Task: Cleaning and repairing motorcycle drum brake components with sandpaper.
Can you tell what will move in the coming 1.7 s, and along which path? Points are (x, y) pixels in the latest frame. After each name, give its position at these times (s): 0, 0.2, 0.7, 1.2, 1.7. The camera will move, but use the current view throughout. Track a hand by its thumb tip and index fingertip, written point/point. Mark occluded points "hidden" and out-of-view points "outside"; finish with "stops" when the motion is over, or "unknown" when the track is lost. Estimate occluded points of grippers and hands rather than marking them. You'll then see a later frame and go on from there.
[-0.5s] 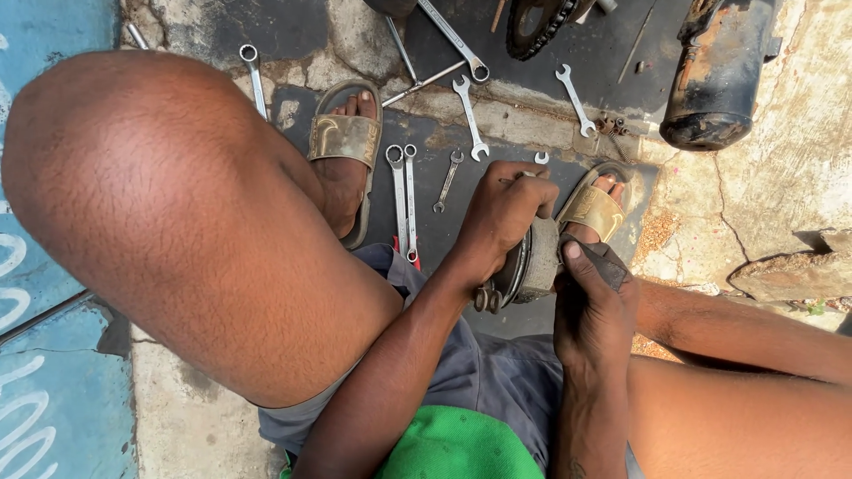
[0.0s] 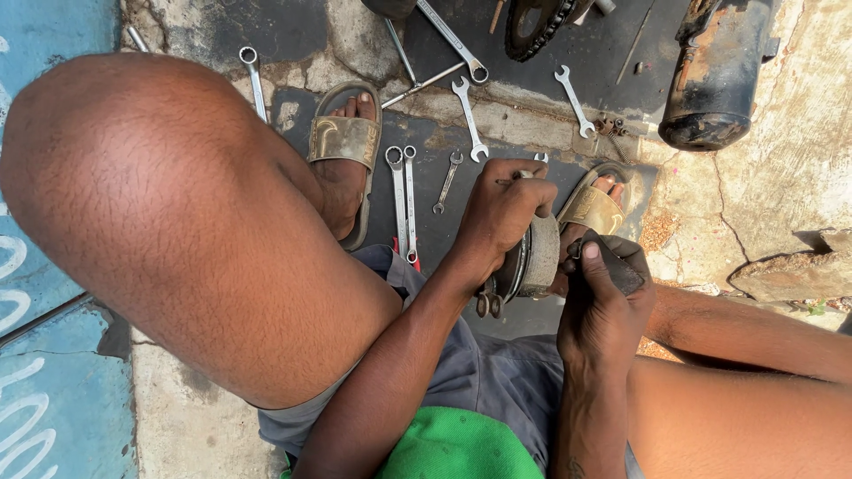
metal drum brake panel with brake shoes: (524, 257) (527, 255) (526, 258) (543, 246) (558, 271)
dark piece of sandpaper: (615, 265) (626, 267) (627, 263) (605, 276) (593, 289)
left hand: (544, 200)/(534, 207) (547, 203)/(528, 209) (548, 205)/(527, 209) (548, 213)/(520, 217) (597, 234)/(571, 229)
right hand: (589, 245)/(595, 238) (603, 246)/(613, 245) (597, 240)/(606, 244) (575, 263)/(578, 257) (561, 285)/(558, 280)

